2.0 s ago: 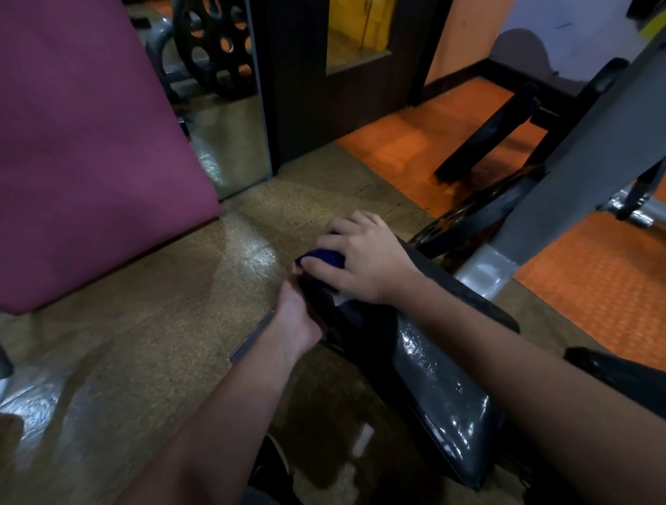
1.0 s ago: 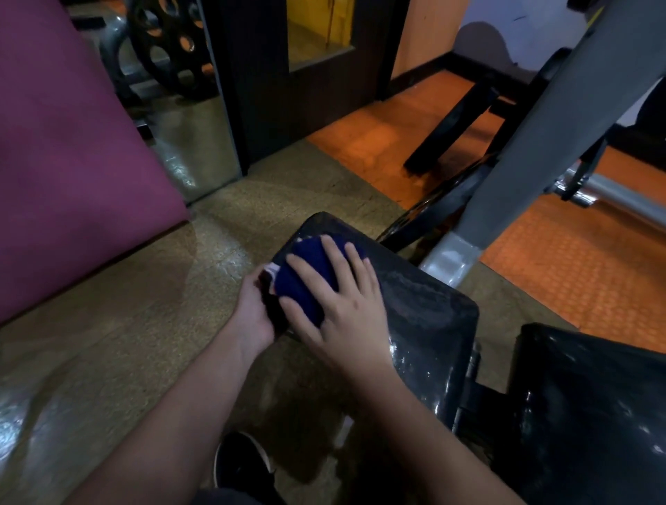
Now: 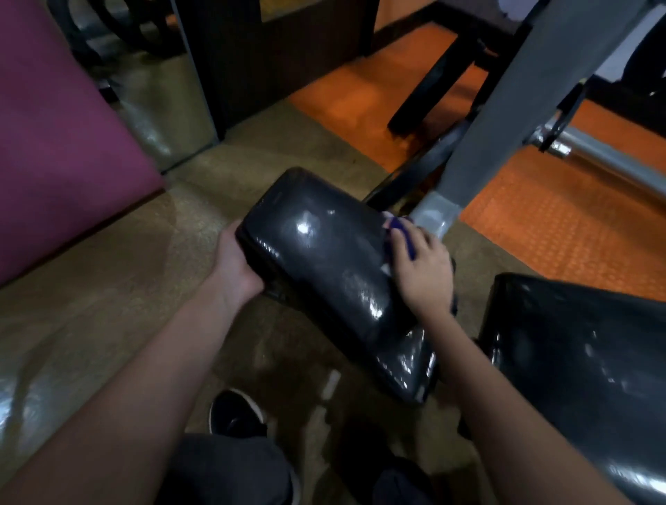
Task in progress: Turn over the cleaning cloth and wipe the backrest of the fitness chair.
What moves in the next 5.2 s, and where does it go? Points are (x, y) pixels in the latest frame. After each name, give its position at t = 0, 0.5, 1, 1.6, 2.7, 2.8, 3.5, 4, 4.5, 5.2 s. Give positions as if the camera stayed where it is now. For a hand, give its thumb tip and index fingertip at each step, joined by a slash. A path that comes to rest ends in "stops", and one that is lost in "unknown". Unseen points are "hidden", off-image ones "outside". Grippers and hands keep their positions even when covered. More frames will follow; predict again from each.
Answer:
dark blue cleaning cloth: (404, 239) (321, 191) (425, 252) (432, 261) (435, 260) (440, 257) (328, 262) (394, 340) (290, 229) (349, 218)
left hand: (261, 219)/(281, 214) (257, 214)/(285, 205) (260, 214)/(280, 208) (256, 214)/(277, 209) (256, 215)/(278, 209) (256, 217)/(278, 210) (251, 215)/(288, 214) (258, 212)/(279, 210) (239, 214)/(281, 216) (256, 212)/(285, 207)
right hand: (397, 229)/(401, 218) (315, 184)/(322, 172) (388, 208)/(390, 204) (404, 236)/(407, 221) (425, 256)/(429, 242) (415, 225)/(414, 220) (289, 294)/(277, 255) (366, 363)/(376, 316) (262, 257)/(258, 211) (332, 197)/(340, 176)

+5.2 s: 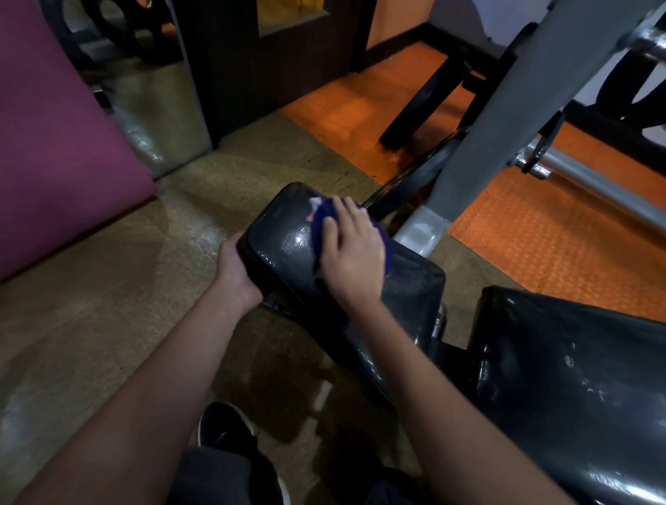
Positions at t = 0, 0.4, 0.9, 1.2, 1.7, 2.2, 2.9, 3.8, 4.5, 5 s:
dark blue cleaning cloth: (347, 237) (415, 292) (372, 308) (432, 263) (409, 309) (312, 263) (357, 292) (419, 276) (421, 278) (370, 298)
right hand: (331, 218)/(338, 197) (419, 287)/(428, 269) (348, 310)/(355, 275) (429, 254)/(428, 250) (392, 310)/(397, 281) (275, 291)/(271, 249) (328, 305)/(328, 269) (399, 258)/(401, 241) (404, 262)/(405, 245) (339, 320)/(338, 283)

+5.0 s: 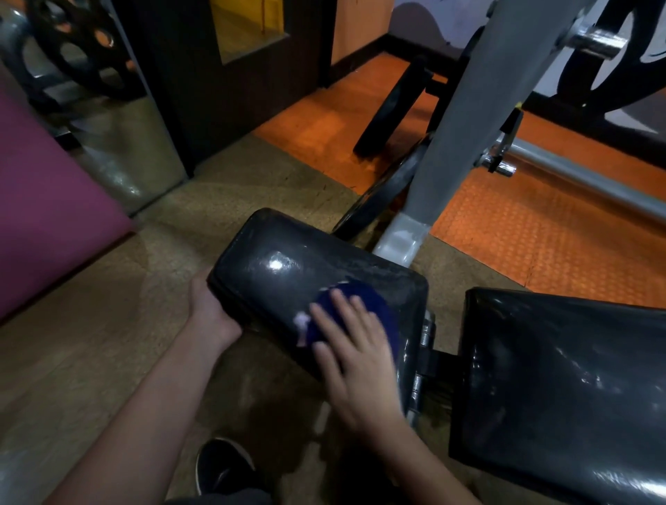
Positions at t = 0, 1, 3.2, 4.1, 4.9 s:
dark blue cleaning cloth: (351, 318) (413, 282) (254, 239) (263, 217) (388, 267)
right hand: (321, 344)/(317, 306) (393, 263)/(394, 255) (250, 224)/(242, 220) (265, 192)/(269, 213) (360, 226)/(360, 250)

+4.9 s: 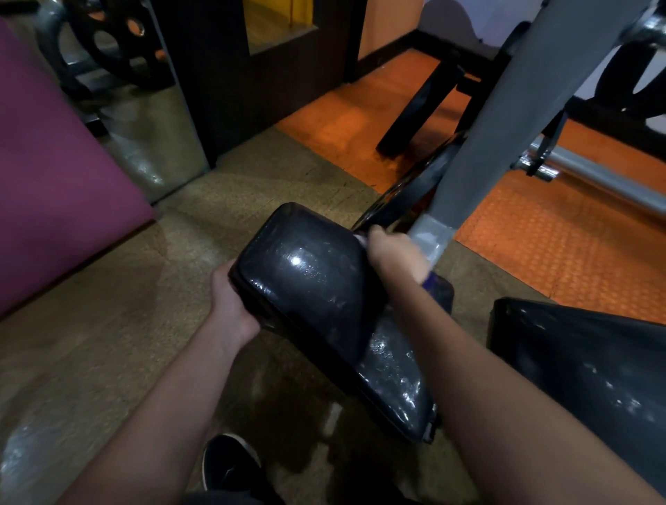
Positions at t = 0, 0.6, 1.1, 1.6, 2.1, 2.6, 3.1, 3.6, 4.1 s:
dark blue cleaning cloth: (411, 271) (358, 324) (283, 230) (267, 238) (284, 230) (310, 226) (430, 279) (312, 282) (381, 366)
left hand: (254, 257)/(270, 256) (250, 257)/(272, 250) (236, 253)/(269, 250) (231, 263)/(261, 260) (249, 250)/(273, 253) (251, 255)/(279, 253) (250, 258)/(269, 257) (245, 257)/(277, 253) (252, 259)/(271, 254)
right hand: (384, 227)/(382, 252) (331, 340)/(331, 298) (234, 233)/(244, 229) (212, 264)/(236, 265) (240, 238)/(250, 230) (302, 212)/(307, 214) (430, 266)/(428, 264) (277, 299)/(275, 256) (346, 386)/(349, 340)

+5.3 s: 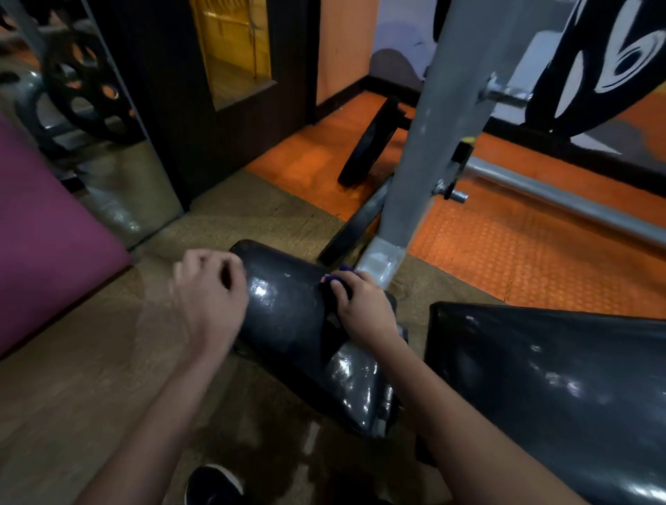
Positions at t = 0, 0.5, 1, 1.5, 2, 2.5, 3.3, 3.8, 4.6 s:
dark blue cleaning cloth: (343, 279) (466, 302) (589, 348) (659, 345) (652, 342) outside (566, 357) outside (657, 373)
left hand: (236, 263)/(235, 265) (469, 305)/(460, 304) (571, 338)/(569, 321) outside/(649, 319) (662, 348)/(643, 324) outside (597, 374)/(562, 340) outside outside/(651, 350)
right hand: (333, 280)/(329, 275) (481, 296)/(457, 274) outside outside outside outside outside outside outside

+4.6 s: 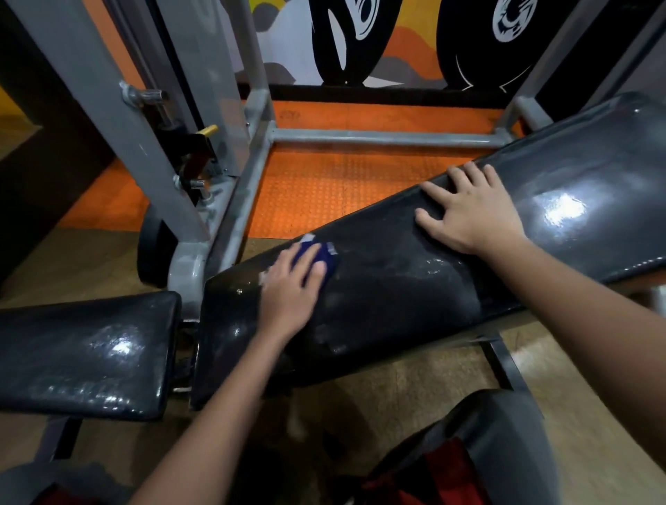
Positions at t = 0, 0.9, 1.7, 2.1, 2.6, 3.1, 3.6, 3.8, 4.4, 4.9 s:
dark blue cleaning cloth: (309, 263) (281, 284) (305, 282) (307, 350) (395, 307) (312, 304) (236, 343) (268, 296) (227, 330) (263, 307)
left hand: (318, 265)/(314, 248) (292, 282)/(286, 266) (321, 278)/(310, 264) (326, 368)/(322, 335) (417, 322)/(411, 283) (331, 302)/(325, 278) (245, 337)/(241, 314) (280, 284)/(272, 269) (233, 318)/(226, 305) (272, 301)/(266, 282)
right hand: (415, 208)/(424, 184) (448, 200)/(436, 180) (430, 240)/(424, 212) (433, 239)/(427, 215) (432, 237)/(426, 213) (430, 240)/(424, 214) (431, 240)/(426, 216) (431, 240)/(426, 216) (378, 264)/(372, 243) (341, 275)/(338, 254)

